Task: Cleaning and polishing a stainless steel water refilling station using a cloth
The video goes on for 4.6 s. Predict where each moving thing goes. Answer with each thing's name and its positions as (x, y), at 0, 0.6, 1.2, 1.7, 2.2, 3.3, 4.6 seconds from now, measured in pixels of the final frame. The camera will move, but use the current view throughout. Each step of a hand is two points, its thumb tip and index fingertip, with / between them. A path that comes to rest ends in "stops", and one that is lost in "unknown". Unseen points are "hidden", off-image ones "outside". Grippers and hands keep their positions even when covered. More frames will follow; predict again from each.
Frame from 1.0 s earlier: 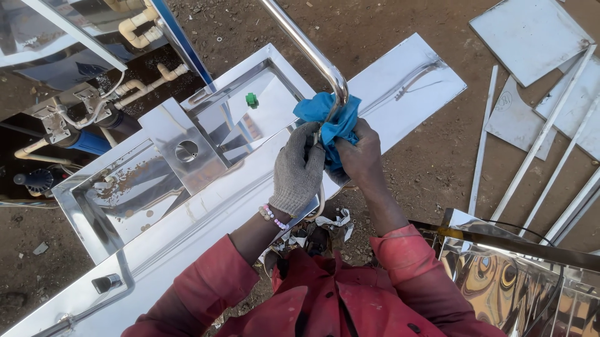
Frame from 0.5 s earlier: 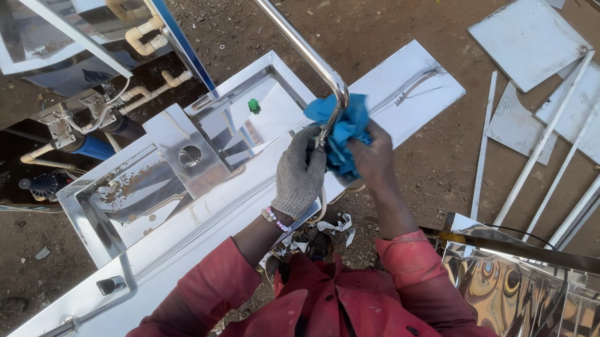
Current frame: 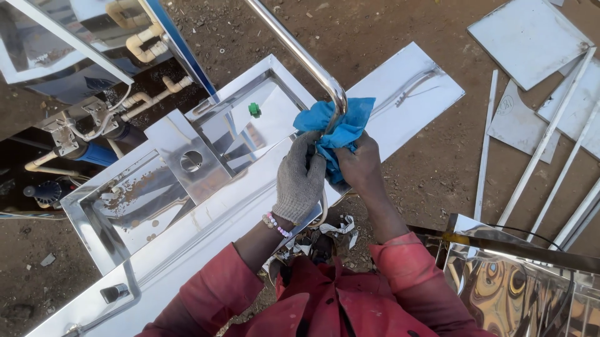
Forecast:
blue cloth: (337, 124) (343, 95) (271, 33) (255, 20) (244, 11) (347, 87) (392, 108)
left hand: (317, 151)/(317, 129) (319, 152)/(318, 131) (311, 150)/(319, 132) (318, 147)/(317, 141) (319, 146)/(318, 127) (323, 150)/(325, 132) (323, 154)/(319, 126)
right hand: (339, 135)/(334, 122) (331, 99)/(327, 88) (279, 46)/(290, 28) unknown

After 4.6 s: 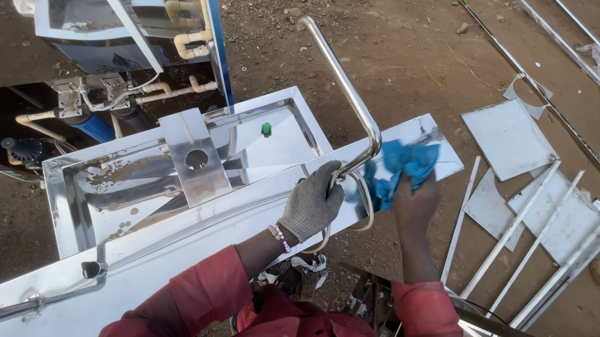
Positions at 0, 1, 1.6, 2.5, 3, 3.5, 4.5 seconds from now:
blue cloth: (405, 165) (396, 152) (444, 135) (381, 155) (392, 148) (389, 212) (232, 208)
left hand: (336, 188)/(338, 162) (341, 189)/(343, 167) (340, 188)/(343, 167) (344, 188)/(346, 166) (339, 187)/(341, 163) (337, 188)/(335, 160) (241, 239)/(237, 210)
right hand: (404, 174)/(405, 163) (394, 157)/(404, 158) (418, 148)/(427, 146) (383, 162)/(381, 147) (394, 159)/(400, 145) (399, 215)/(404, 206) (251, 240)/(263, 212)

